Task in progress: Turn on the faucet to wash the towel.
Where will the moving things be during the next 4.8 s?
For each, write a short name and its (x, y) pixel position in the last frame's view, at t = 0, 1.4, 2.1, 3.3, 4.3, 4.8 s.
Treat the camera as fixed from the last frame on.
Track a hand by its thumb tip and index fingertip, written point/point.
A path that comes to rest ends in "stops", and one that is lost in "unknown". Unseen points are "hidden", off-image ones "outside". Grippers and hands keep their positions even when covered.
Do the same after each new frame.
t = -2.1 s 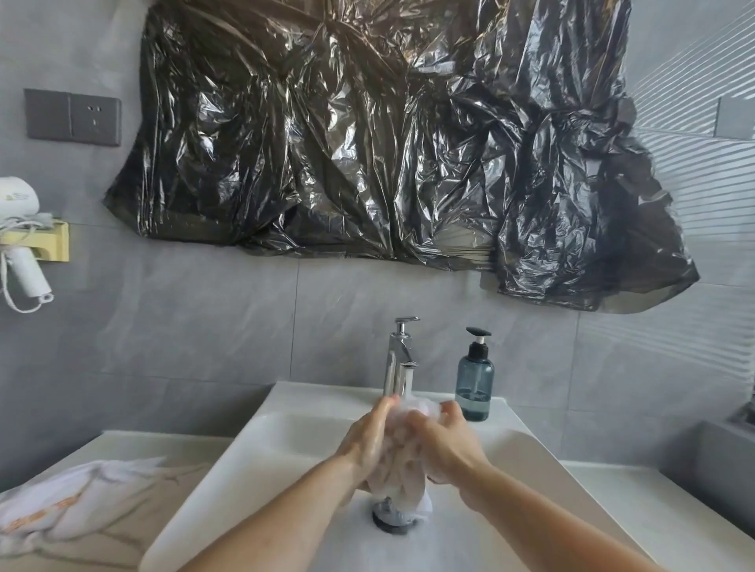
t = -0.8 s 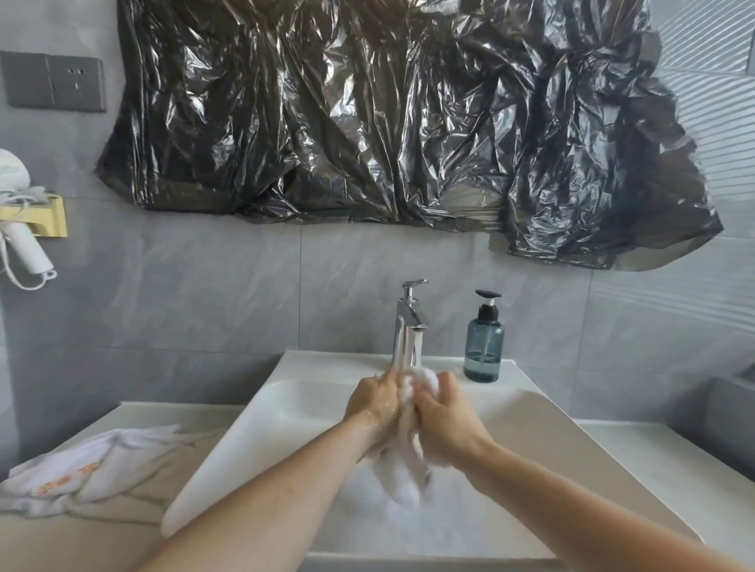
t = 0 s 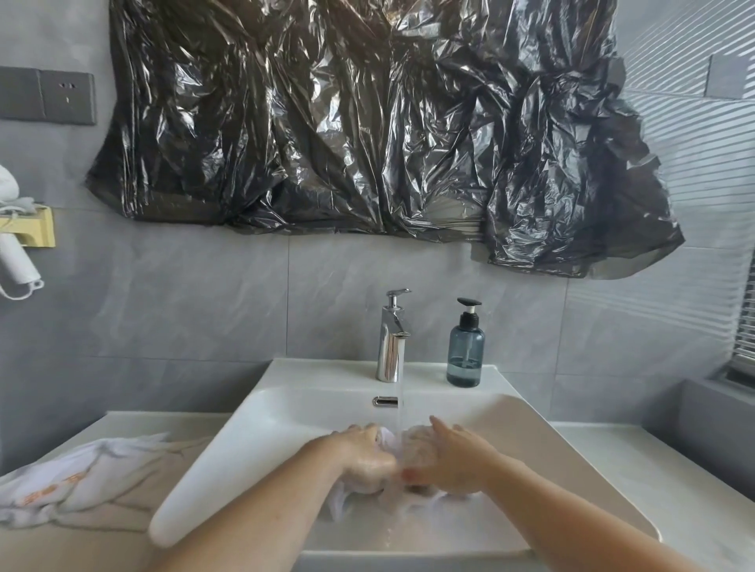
wet white towel: (395, 466) (395, 433) (389, 435) (403, 442) (385, 442) (397, 434)
left hand: (391, 471)/(387, 451) (399, 375)/(411, 393) (396, 382)/(401, 400) (393, 411)/(390, 414) (394, 377)/(395, 396) (418, 388)/(406, 408)
right hand: (408, 478)/(414, 438) (415, 386)/(416, 395) (406, 392)/(402, 395) (426, 421)/(433, 431) (401, 386)/(408, 401) (423, 390)/(425, 397)

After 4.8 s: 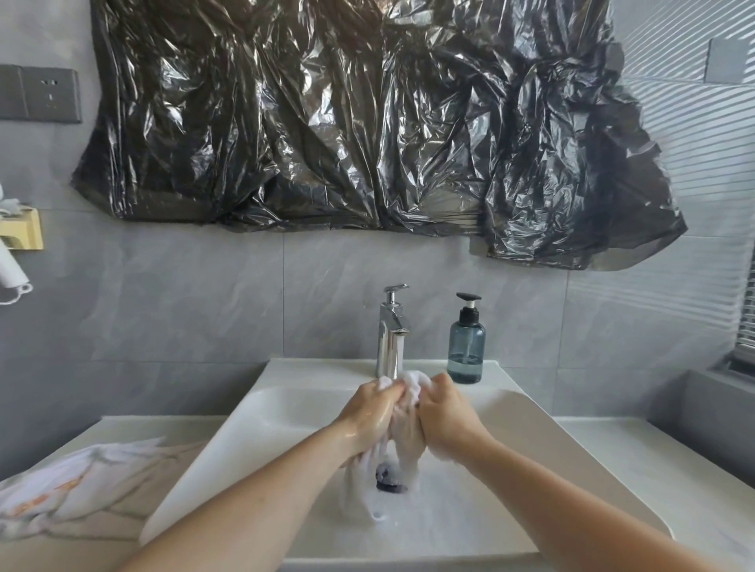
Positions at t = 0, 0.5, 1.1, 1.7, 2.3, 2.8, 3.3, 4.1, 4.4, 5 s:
wet white towel: (398, 433) (405, 470) (412, 443) (403, 421) (403, 420) (390, 435) (394, 464) (383, 464) (396, 451) (396, 415)
left hand: (418, 385)/(406, 405) (388, 487)/(369, 466) (405, 377)/(412, 418) (398, 375)/(405, 388) (394, 377)/(403, 389) (369, 386)/(348, 423) (360, 469)/(378, 440) (382, 473)/(372, 455) (381, 397)/(369, 429) (411, 373)/(415, 387)
right hand: (423, 387)/(426, 394) (415, 467)/(425, 419) (415, 402)/(416, 395) (420, 367)/(422, 371) (421, 366)/(421, 373) (433, 415)/(422, 419) (407, 486)/(414, 447) (396, 469)/(415, 444) (429, 407)/(423, 431) (410, 360)/(416, 366)

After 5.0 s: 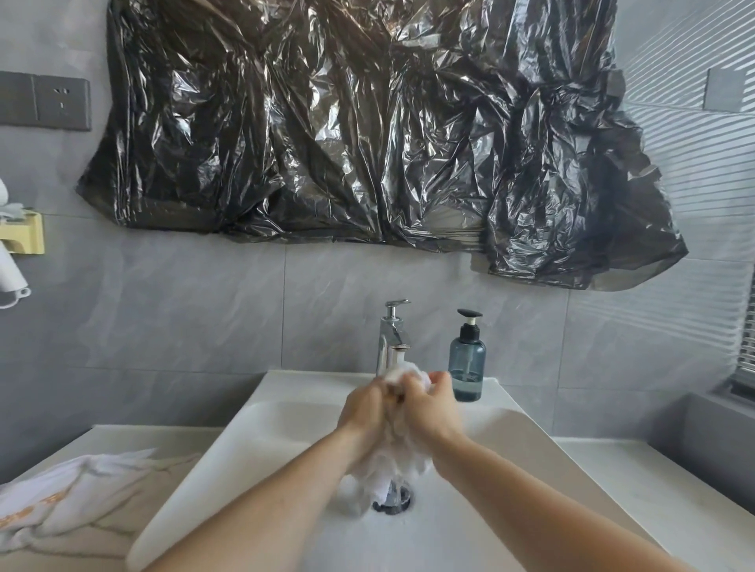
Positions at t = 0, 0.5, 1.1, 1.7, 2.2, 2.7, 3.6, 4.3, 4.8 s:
wet white towel: (394, 434) (391, 457) (403, 447) (406, 480) (380, 448) (393, 439) (391, 450) (403, 425) (399, 442)
left hand: (411, 392)/(414, 406) (406, 403)/(410, 406) (404, 394)/(419, 416) (374, 471)/(384, 441) (391, 399)/(401, 403) (408, 385)/(407, 401) (369, 387)/(354, 417) (374, 395)/(377, 403) (391, 384)/(395, 405)
right hand: (409, 378)/(415, 384) (409, 391)/(408, 405) (427, 397)/(427, 411) (409, 482)/(430, 466) (390, 395)/(405, 402) (421, 391)/(425, 405) (448, 423)/(436, 410) (444, 399)/(437, 422) (418, 391)/(424, 397)

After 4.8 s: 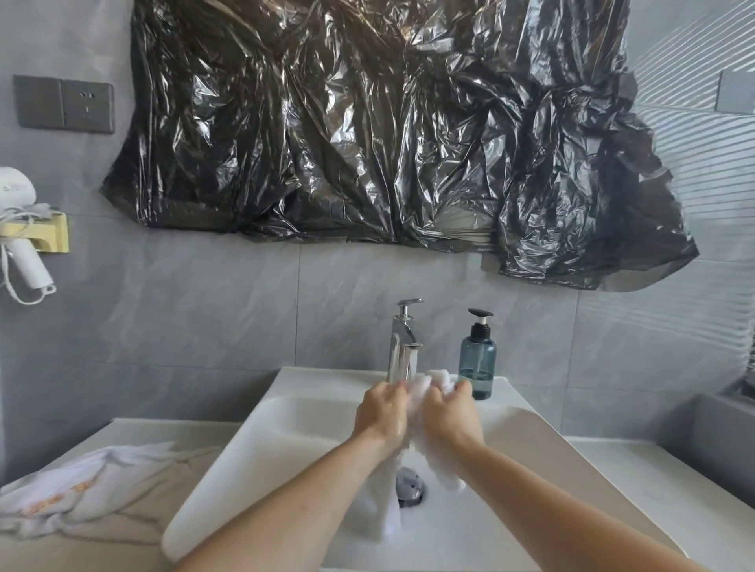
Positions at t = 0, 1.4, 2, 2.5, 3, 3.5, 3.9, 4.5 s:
wet white towel: (413, 436) (412, 442) (407, 412) (408, 428) (403, 438) (417, 444) (407, 471) (403, 411)
left hand: (405, 380)/(409, 401) (394, 431)/(395, 437) (399, 359)/(413, 374) (408, 371)/(416, 389) (410, 371)/(413, 393) (422, 390)/(428, 409) (406, 468)/(384, 437) (385, 389)/(403, 407)
right hand: (431, 387)/(437, 393) (444, 418)/(446, 422) (416, 359)/(423, 372) (426, 381)/(430, 384) (411, 388)/(420, 384) (430, 401)/(441, 401) (417, 453)/(422, 432) (424, 382)/(433, 399)

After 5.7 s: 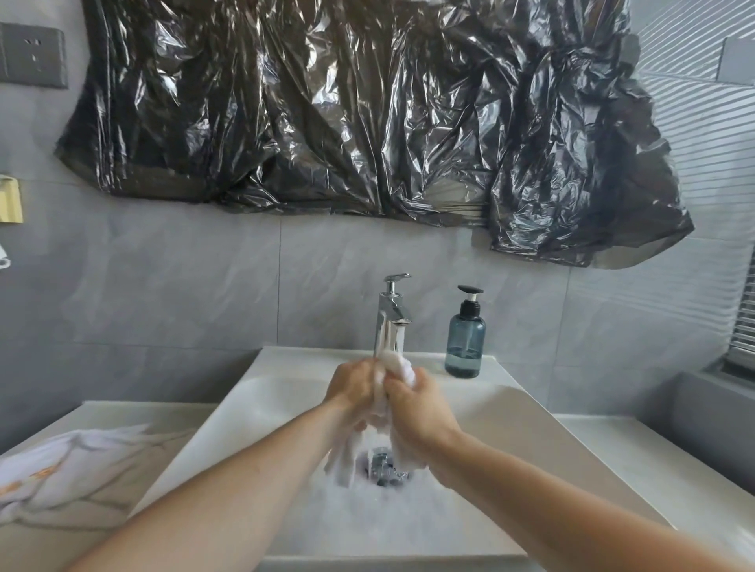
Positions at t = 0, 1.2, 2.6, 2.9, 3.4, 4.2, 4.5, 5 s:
wet white towel: (382, 415) (397, 421) (390, 404) (398, 438) (399, 465) (398, 452) (400, 458) (398, 404)
left hand: (397, 376)/(398, 388) (391, 395)/(394, 416) (403, 378)/(400, 384) (416, 389)/(398, 417) (401, 451)/(379, 429) (369, 419)/(360, 407) (401, 435)/(371, 425) (395, 359)/(403, 379)
right hand: (396, 385)/(385, 390) (424, 392)/(421, 400) (404, 376)/(397, 369) (422, 398)/(433, 402) (409, 446)/(416, 435) (405, 458)/(421, 425) (427, 457)/(426, 448) (415, 358)/(416, 368)

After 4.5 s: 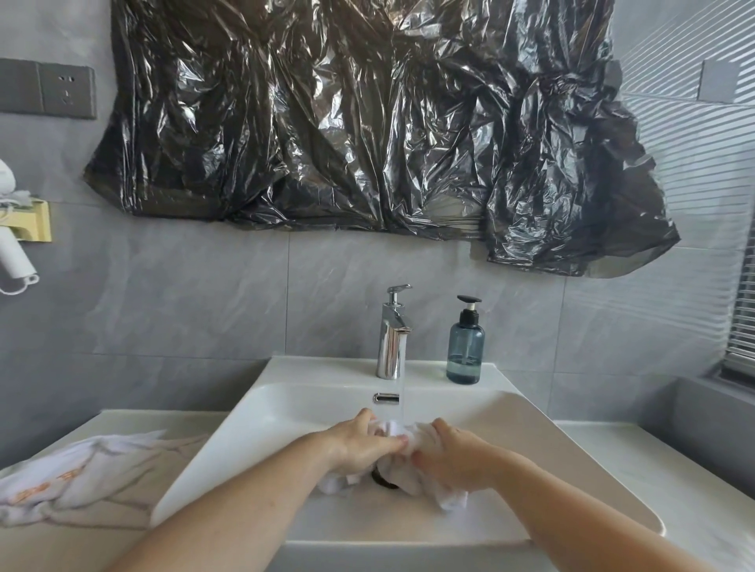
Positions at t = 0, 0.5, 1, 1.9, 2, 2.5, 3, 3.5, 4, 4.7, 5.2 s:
wet white towel: (403, 460) (401, 408) (401, 406) (409, 433) (414, 458) (405, 432) (402, 403) (395, 427) (411, 456) (390, 412) (392, 417)
left hand: (405, 437)/(376, 429) (398, 365)/(406, 384) (405, 366)/(411, 378) (408, 383)/(399, 413) (397, 396)/(375, 407) (385, 409)/(385, 414) (390, 370)/(405, 379) (399, 374)/(408, 380) (374, 404)/(371, 408) (377, 368)/(388, 395) (393, 383)/(401, 393)
right hand: (430, 458)/(429, 450) (417, 364)/(418, 373) (418, 376)/(411, 379) (433, 392)/(452, 396) (425, 411)/(444, 404) (437, 432)/(432, 427) (420, 373)/(426, 384) (400, 391)/(409, 396) (435, 406)/(439, 403) (406, 367)/(414, 381) (405, 383)/(411, 388)

